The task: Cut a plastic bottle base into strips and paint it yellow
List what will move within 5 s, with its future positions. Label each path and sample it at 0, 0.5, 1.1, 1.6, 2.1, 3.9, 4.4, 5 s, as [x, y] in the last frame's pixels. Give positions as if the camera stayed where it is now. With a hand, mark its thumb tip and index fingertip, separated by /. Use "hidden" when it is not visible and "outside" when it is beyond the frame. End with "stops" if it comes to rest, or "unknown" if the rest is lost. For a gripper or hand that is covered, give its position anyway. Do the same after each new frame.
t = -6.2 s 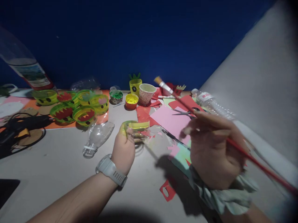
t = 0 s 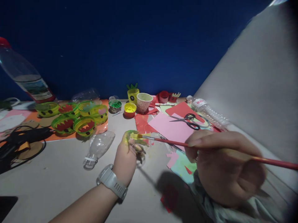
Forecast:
red-handled paintbrush: hidden hidden [224, 143] [226, 146] [227, 138] [218, 147] [227, 145] [223, 150]
left hand: [134, 135]/[139, 138] [135, 136]/[139, 138] [140, 135]/[139, 143] [141, 137]/[138, 145] [141, 136]/[138, 147] [144, 137]/[142, 146] [148, 137]/[147, 154] [147, 138]/[144, 152]

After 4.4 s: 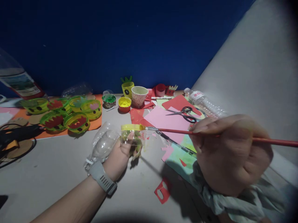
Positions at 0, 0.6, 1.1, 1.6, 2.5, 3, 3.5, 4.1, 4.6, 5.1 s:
red-handled paintbrush: [218, 135] [213, 140] [211, 110] [140, 78] [147, 68] [157, 76] [216, 100] [269, 161] [257, 160] [250, 162]
cut plastic bottle base with yellow strips: [132, 135] [132, 136] [135, 135] [134, 137] [134, 137] [135, 139] [131, 141] [134, 140] [136, 142] [133, 141]
left hand: [140, 130]/[138, 149] [139, 132]/[137, 146] [134, 129]/[139, 137] [127, 132]/[134, 137] [127, 134]/[132, 137] [127, 133]/[133, 139] [127, 131]/[135, 140] [135, 136]/[138, 146] [139, 137]/[138, 149] [143, 137]/[138, 150]

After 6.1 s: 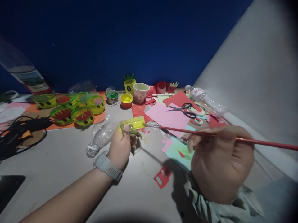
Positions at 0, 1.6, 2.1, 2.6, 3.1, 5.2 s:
red-handled paintbrush: [218, 136] [193, 132] [209, 134] [215, 132] hidden [206, 139]
left hand: [131, 122]/[134, 131] [127, 124]/[130, 130] [143, 127]/[136, 129] [138, 122]/[137, 130] [134, 121]/[136, 129] [132, 124]/[134, 131]
right hand: [229, 129]/[212, 134] [211, 124]/[203, 130] [233, 124]/[212, 131] [231, 125]/[209, 131] unknown

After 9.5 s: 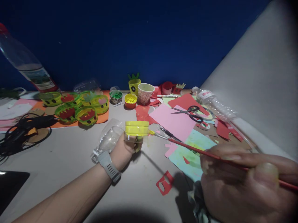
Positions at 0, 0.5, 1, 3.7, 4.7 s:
red-handled paintbrush: [221, 160] [221, 164] [214, 164] [202, 186] hidden
right hand: [258, 167]/[241, 171] [266, 168]/[245, 171] [262, 168]/[243, 174] [180, 176]/[176, 165] unknown

